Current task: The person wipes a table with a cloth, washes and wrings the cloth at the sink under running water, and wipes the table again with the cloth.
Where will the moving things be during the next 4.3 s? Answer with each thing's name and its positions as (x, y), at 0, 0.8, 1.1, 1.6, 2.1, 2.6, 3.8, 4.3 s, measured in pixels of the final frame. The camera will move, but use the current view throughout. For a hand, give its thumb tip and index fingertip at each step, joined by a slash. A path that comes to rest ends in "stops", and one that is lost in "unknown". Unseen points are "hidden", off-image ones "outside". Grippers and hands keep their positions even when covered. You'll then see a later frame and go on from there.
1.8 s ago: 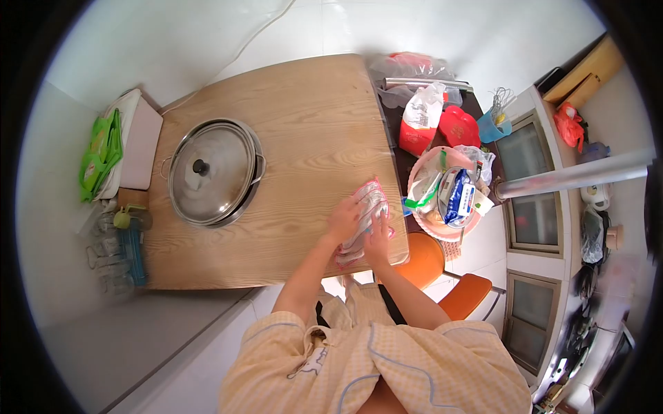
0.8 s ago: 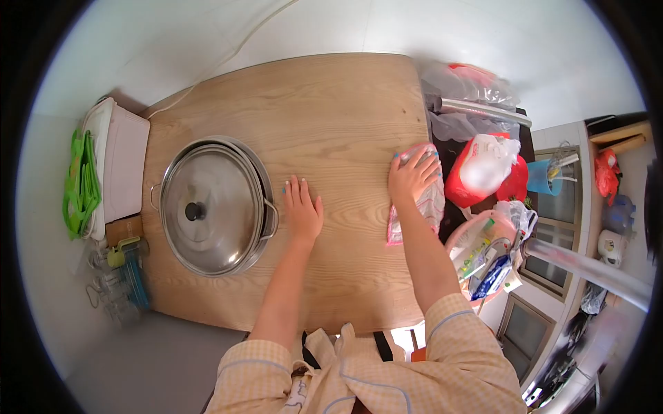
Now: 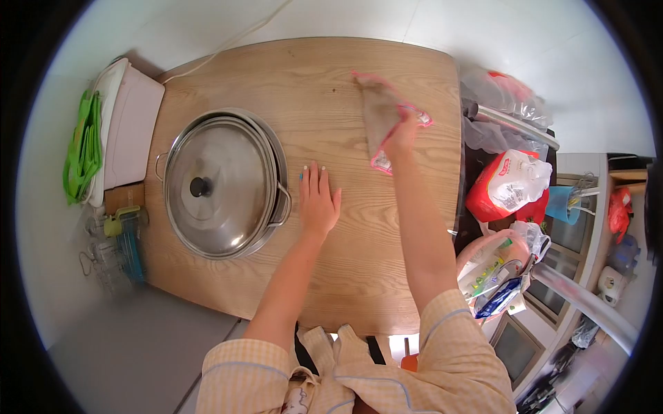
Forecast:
white cloth with pink trim: (385, 116) (444, 184) (448, 98) (412, 61) (428, 160) (408, 280) (372, 322) (399, 326)
left hand: (337, 189)/(324, 170) (336, 189)/(323, 170) (335, 189)/(324, 170) (338, 190)/(324, 170) (337, 191)/(325, 173) (375, 260)/(384, 254) (344, 318)/(347, 313) (325, 329)/(326, 340)
right hand: (400, 105)/(388, 96) (416, 195)/(445, 180) (429, 103)/(454, 92) (406, 84)/(403, 64) (447, 152)/(435, 134) (444, 273)/(421, 260) (417, 318)/(415, 300) (455, 322)/(467, 309)

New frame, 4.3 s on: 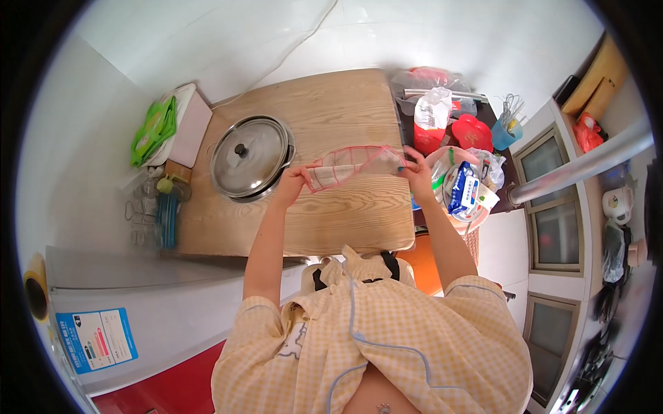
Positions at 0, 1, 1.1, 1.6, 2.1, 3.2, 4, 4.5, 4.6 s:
white cloth with pink trim: (354, 166) (307, 160) (304, 159) (252, 177) (197, 142) (287, 90) (329, 112) (283, 111) (286, 106)
left hand: (310, 178)/(309, 178) (287, 166)/(284, 157) (284, 157)/(287, 148) (233, 175)/(243, 156) (189, 134)/(192, 132) (297, 87)/(298, 77) (311, 105)/(321, 105) (292, 107)/(294, 99) (298, 108)/(300, 98)
right hand: (403, 172)/(401, 153) (339, 180)/(328, 177) (322, 196)/(310, 195) (317, 181)/(307, 166) (318, 153)/(322, 135) (316, 154)/(322, 137) (324, 156)/(319, 148) (380, 164)/(392, 148) (379, 163)/(393, 148)

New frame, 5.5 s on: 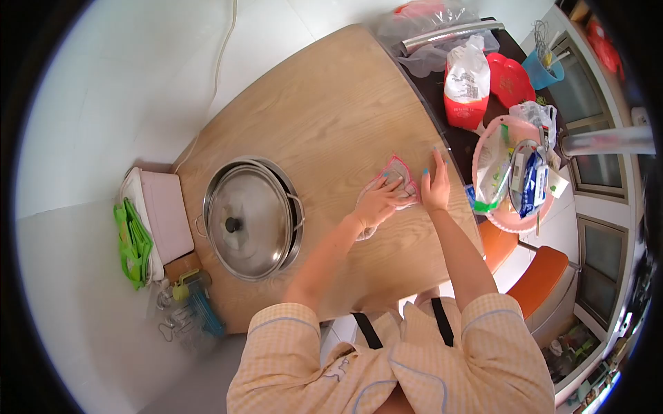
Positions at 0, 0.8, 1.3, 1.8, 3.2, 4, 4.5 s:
white cloth with pink trim: (390, 190) (270, 143) (325, 60) (369, 136) (423, 219) (346, 240) (341, 236)
left hand: (395, 209)/(413, 200) (275, 129)/(264, 118) (342, 66)/(350, 50) (378, 130)/(391, 131) (435, 199)/(444, 194) (257, 236)/(246, 227) (240, 223)/(230, 217)
right hand: (425, 172)/(437, 152) (425, 155)/(432, 132) (426, 157)/(432, 133) (435, 158)/(437, 134) (447, 161)/(449, 147) (336, 225)/(332, 213) (337, 222)/(333, 211)

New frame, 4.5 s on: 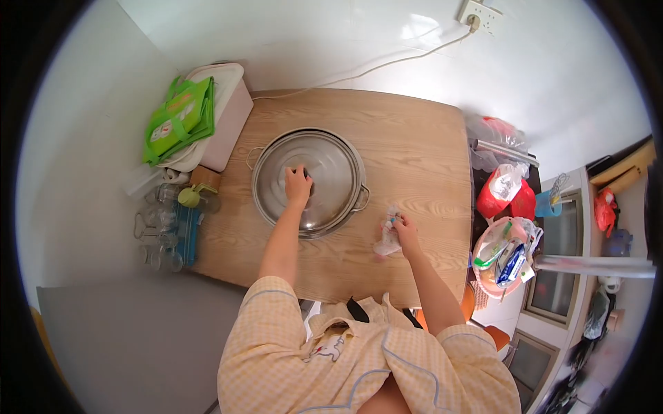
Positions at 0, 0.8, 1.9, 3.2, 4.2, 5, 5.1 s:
white cloth with pink trim: (388, 234) (399, 224) (404, 187) (439, 270) (403, 172) (429, 266) (430, 271)
left hand: (308, 178)/(303, 168) (399, 225)/(394, 220) (419, 197)/(423, 181) (429, 285)/(434, 291) (404, 182)/(403, 170) (430, 283)/(441, 270) (433, 289)/(443, 275)
right hand: (394, 222)/(392, 214) (406, 227)/(410, 209) (456, 291)/(454, 285) (463, 312)/(462, 305) (454, 301)/(451, 295) stops

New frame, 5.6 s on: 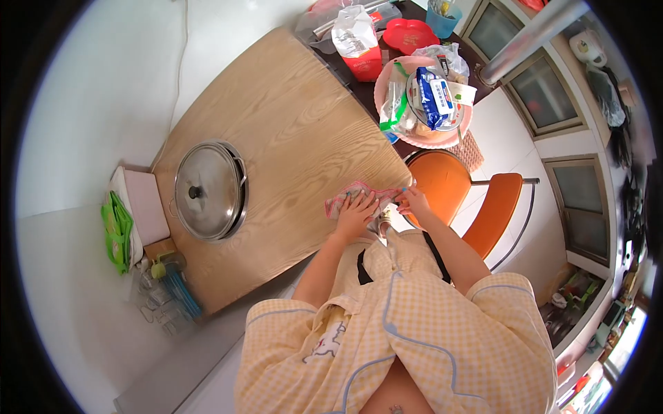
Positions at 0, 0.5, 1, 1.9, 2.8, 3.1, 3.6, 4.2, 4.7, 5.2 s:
white cloth with pink trim: (357, 200) (362, 206) (410, 244) (520, 345) (555, 346) (553, 344) (552, 341) (553, 340) (556, 341) (561, 343)
left hand: (372, 220)/(378, 201) (368, 217)/(372, 202) (406, 247)/(415, 244) (520, 343)/(524, 342) (562, 340)/(556, 347) (555, 343)/(552, 344) (555, 337)/(552, 339) (557, 333)/(555, 333) (559, 338)/(557, 340) (565, 342)/(563, 344)
right hand: (404, 189)/(398, 190) (412, 240)/(407, 237) (426, 265)/(421, 261) (520, 355)/(521, 347) (552, 351)/(553, 348) stops

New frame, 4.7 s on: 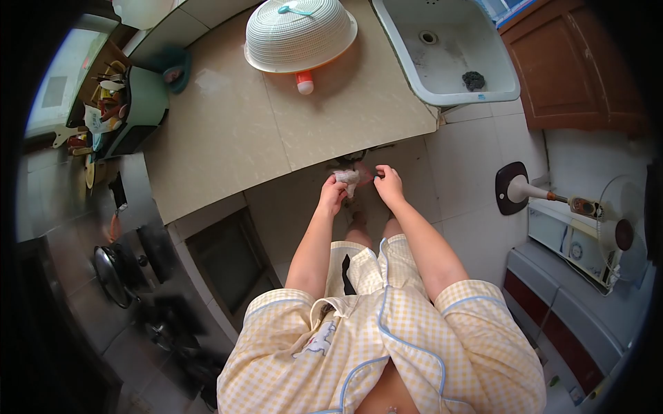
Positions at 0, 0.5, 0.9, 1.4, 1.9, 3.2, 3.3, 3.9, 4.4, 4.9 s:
white cloth with pink trim: (351, 177) (353, 188) (415, 151) (498, 87) (446, 24) (455, 16) (456, 17) (450, 21) (457, 26) (451, 23)
left hand: (346, 184)/(345, 174) (344, 196)/(349, 187) (399, 138)/(420, 139) (495, 86)/(490, 85) (448, 26)/(442, 21) (437, 9)/(436, 15) (438, 9)/(441, 16) (440, 9)/(441, 12) (446, 10)/(449, 14) (428, 19)/(430, 22)
right hand: (377, 177)/(378, 169) (369, 167)/(372, 175) (433, 138)/(413, 145) (515, 75)/(508, 68) outside (457, 9)/(456, 8) (457, 7)/(455, 8) (441, 12)/(443, 11) (460, 13)/(450, 17) (454, 11)/(452, 15)

